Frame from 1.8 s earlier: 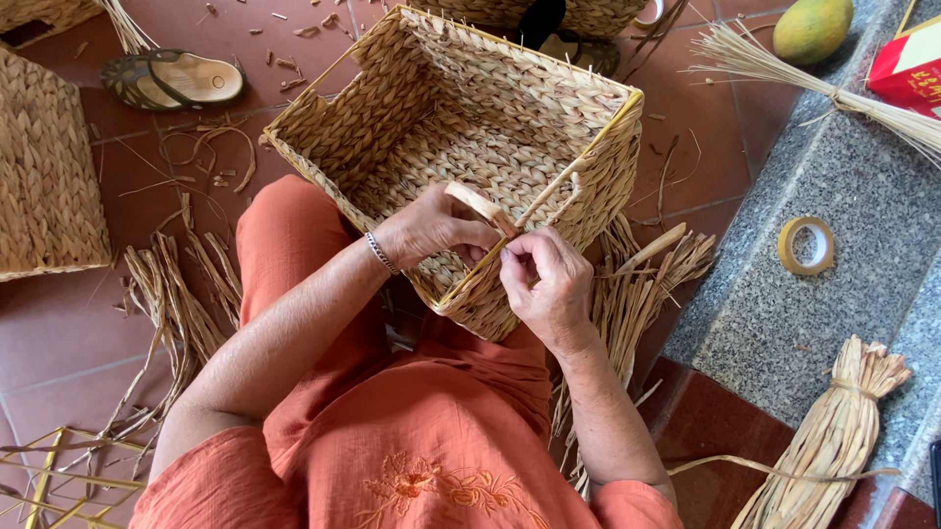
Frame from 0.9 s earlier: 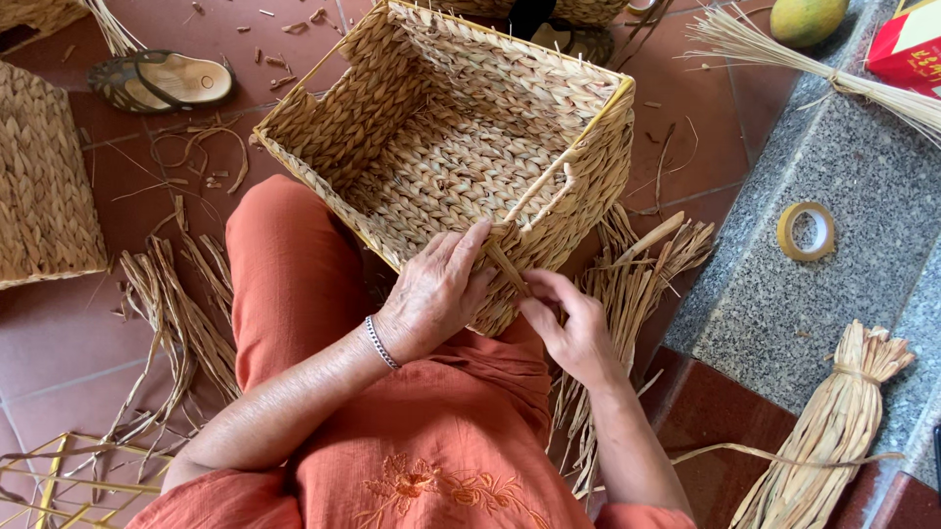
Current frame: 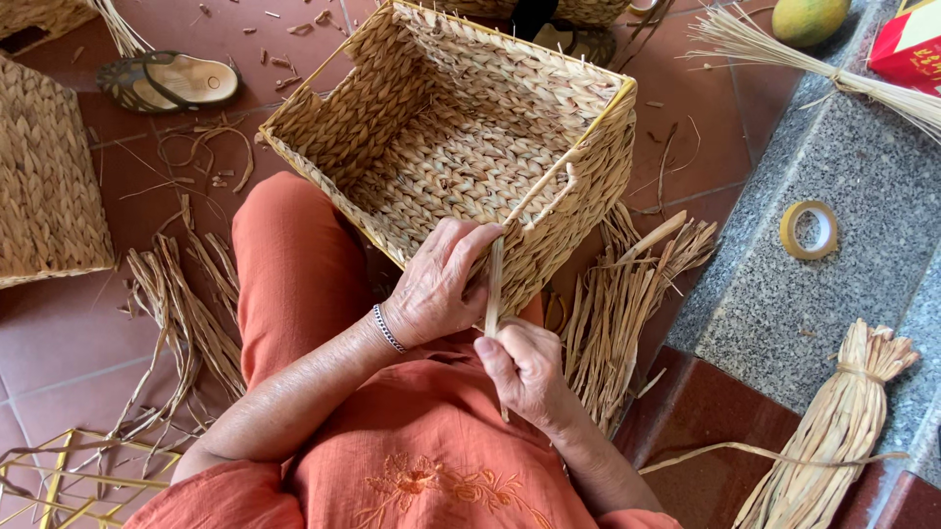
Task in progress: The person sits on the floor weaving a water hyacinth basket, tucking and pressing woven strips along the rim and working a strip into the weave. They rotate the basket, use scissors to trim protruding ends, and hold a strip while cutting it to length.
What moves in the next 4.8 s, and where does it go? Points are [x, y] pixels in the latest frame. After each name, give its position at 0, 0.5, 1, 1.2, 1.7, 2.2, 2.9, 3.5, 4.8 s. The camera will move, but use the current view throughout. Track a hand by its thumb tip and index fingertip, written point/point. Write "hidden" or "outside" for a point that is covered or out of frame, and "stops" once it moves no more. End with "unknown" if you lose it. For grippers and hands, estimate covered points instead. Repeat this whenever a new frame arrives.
dried water hyacinth strip: [493, 312] [393, 175] [429, 178] [429, 199] [450, 213] [455, 213] [453, 213] [530, 316] [499, 333]
left hand: [482, 272]/[492, 227] [446, 202]/[438, 169] [416, 189]/[420, 152] [394, 182]/[395, 172] [453, 219]/[460, 213] [482, 250]/[480, 229] [475, 241]/[476, 228] [470, 250]/[488, 231] [476, 289]/[474, 257]
right hand: [482, 341]/[505, 360] [504, 253]/[513, 227] [504, 264]/[487, 244] [503, 267]/[486, 248] [503, 269]/[489, 251] [510, 280]/[490, 256] [488, 259]/[499, 261] [562, 353]/[560, 358] [504, 339]/[502, 361]

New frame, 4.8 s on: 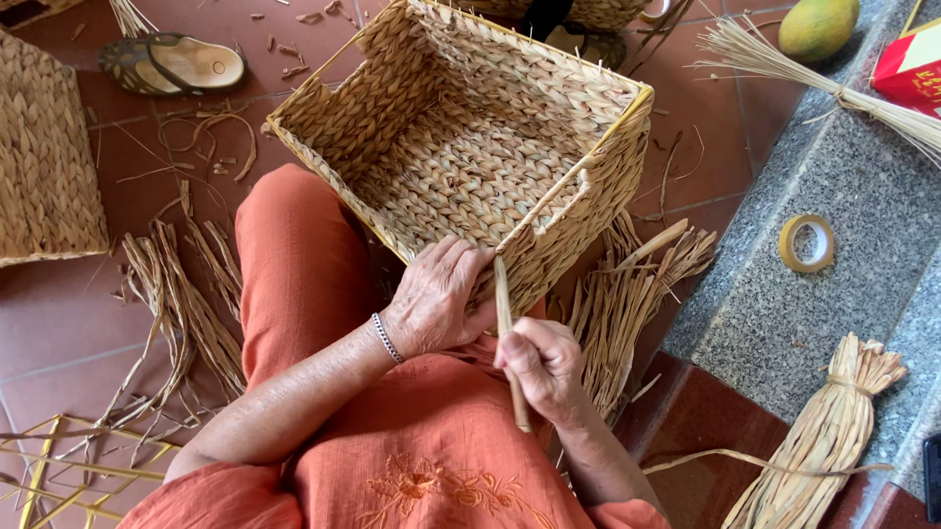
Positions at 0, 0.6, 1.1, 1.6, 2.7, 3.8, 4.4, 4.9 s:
dried water hyacinth strip: [507, 335] [421, 184] [446, 212] [463, 227] [499, 269] [497, 339] [483, 340] [429, 210]
left hand: [486, 290]/[486, 258] [458, 220]/[397, 142] [410, 199]/[422, 187] [460, 227]/[470, 219] [474, 249]/[484, 232] [476, 271]/[474, 264] [470, 303]/[475, 258] [433, 222]/[373, 145]
right hand: [513, 341]/[508, 363] [503, 267]/[501, 244] [517, 279]/[494, 256] [516, 282]/[495, 263] [530, 291]/[527, 297] [491, 311]/[486, 325] [486, 330]/[488, 348] [491, 271]/[499, 240]

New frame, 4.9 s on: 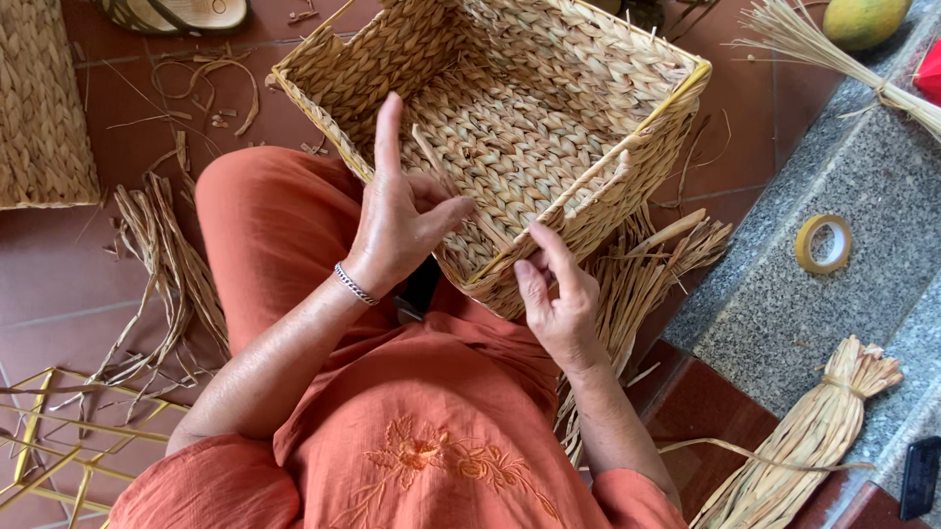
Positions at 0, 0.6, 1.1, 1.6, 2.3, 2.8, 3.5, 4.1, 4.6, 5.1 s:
dried water hyacinth strip: [456, 191] [468, 218] [480, 231] [479, 234] [528, 304] [520, 316] [491, 328] [452, 229] [467, 245] [477, 252]
left hand: [459, 204]/[400, 115] [449, 200]/[455, 184] [477, 242]/[485, 224] [489, 255]/[486, 232] [484, 254]/[497, 240] [490, 291]/[503, 240] [487, 292]/[493, 263] [462, 243]/[421, 151] [436, 240]/[452, 214] [468, 250]/[476, 235]
right hand: [518, 261]/[530, 229] [520, 282]/[503, 261] [519, 286]/[504, 265] [502, 276]/[512, 266] [563, 332]/[556, 332] [535, 290]/[521, 318] [499, 319]/[496, 333] [499, 275]/[509, 248] [501, 294]/[495, 274] [507, 298]/[500, 281]

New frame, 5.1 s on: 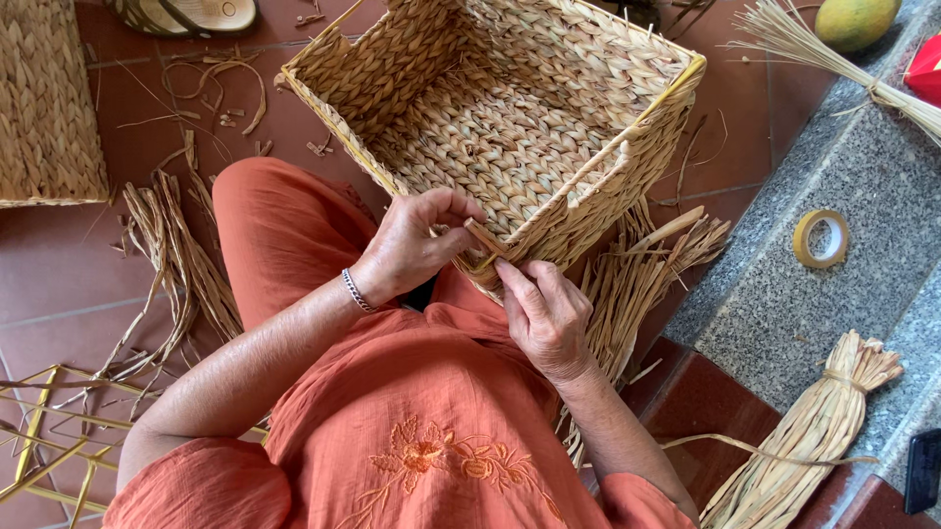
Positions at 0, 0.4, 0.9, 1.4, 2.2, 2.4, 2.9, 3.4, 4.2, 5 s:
dried water hyacinth strip: [482, 235] [483, 238] [488, 246] [525, 294] [472, 303] [484, 258] [489, 269] [494, 275] [465, 247] [481, 244]
left hand: [473, 234]/[480, 219] [474, 243]/[481, 230] [479, 256]/[486, 212] [486, 280]/[493, 238] [485, 279]/[487, 245] [473, 250]/[477, 232] [487, 313]/[496, 284] [473, 319]/[492, 294] [430, 264]/[447, 226] [474, 247]/[481, 229]
right hand: [511, 280]/[504, 261] [502, 273]/[508, 262] [519, 265]/[519, 271] [546, 318]/[547, 322] [476, 338]/[477, 332] [501, 289]/[506, 274] [505, 261]/[504, 240] [495, 259]/[487, 248] [473, 285]/[488, 263] [482, 279]/[493, 269]

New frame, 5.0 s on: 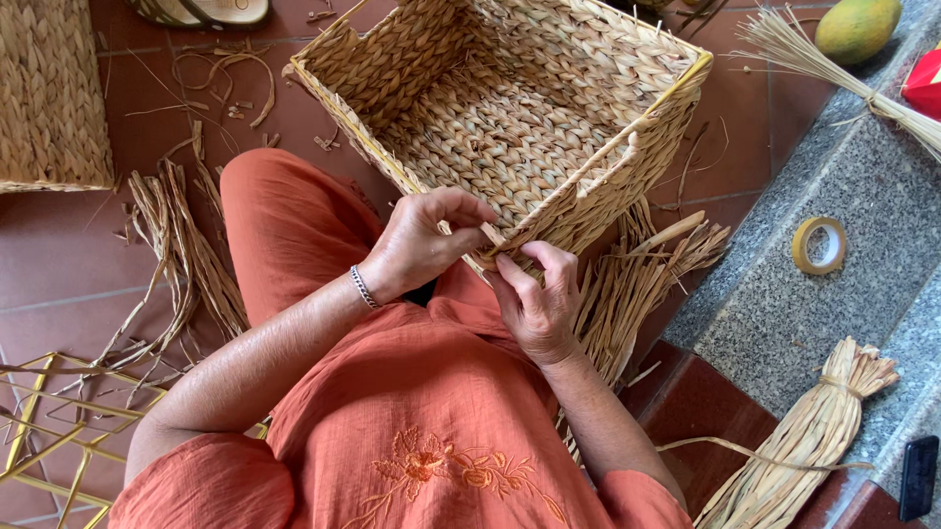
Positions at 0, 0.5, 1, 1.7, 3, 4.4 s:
dried water hyacinth strip: [490, 234] [493, 240] [493, 234] [496, 243] [497, 277] [494, 240]
left hand: [483, 236]/[490, 218] [481, 240]/[494, 224] [489, 239]/[503, 214] [485, 244]/[494, 229] [488, 274]/[490, 245] [480, 241]/[490, 228]
right hand: [489, 269]/[502, 258] [487, 269]/[506, 252] [508, 260]/[513, 248] [505, 256]/[508, 252] [488, 294]/[505, 313] [494, 274]/[510, 248]

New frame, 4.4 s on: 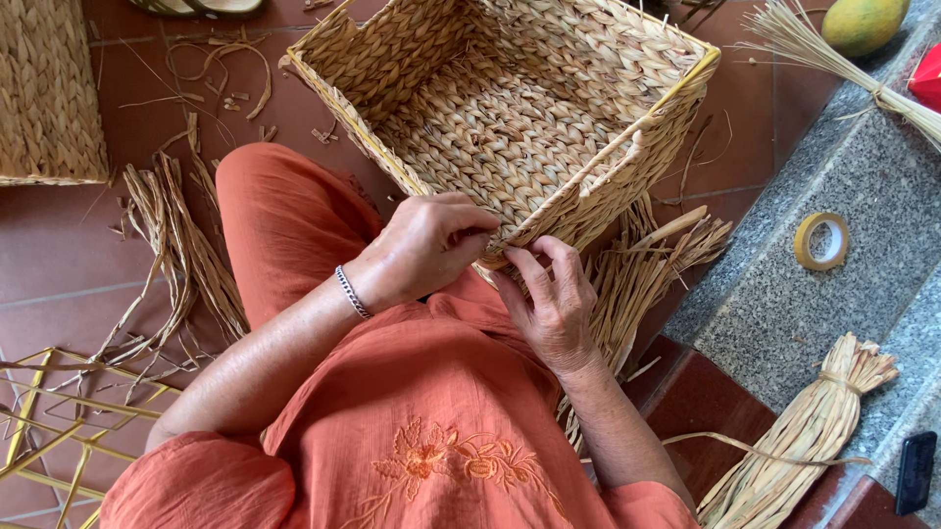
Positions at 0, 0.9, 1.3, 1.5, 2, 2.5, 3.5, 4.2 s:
dried water hyacinth strip: [496, 240] [502, 244] [505, 250] [508, 256] [499, 292] [485, 275] [497, 243] [506, 246]
left hand: [481, 240]/[491, 227] [485, 250]/[491, 246] [495, 235]/[516, 192] [498, 268]/[506, 219] [488, 279]/[492, 250] [483, 269]/[477, 255] [489, 249]/[495, 235] [491, 244]/[503, 235]
right hand: [496, 273]/[512, 248] [512, 260]/[521, 248] [511, 256]/[518, 253] [518, 258]/[521, 263] [504, 310]/[510, 313] [484, 287]/[496, 277] [510, 265]/[515, 246] [510, 255]/[521, 243]

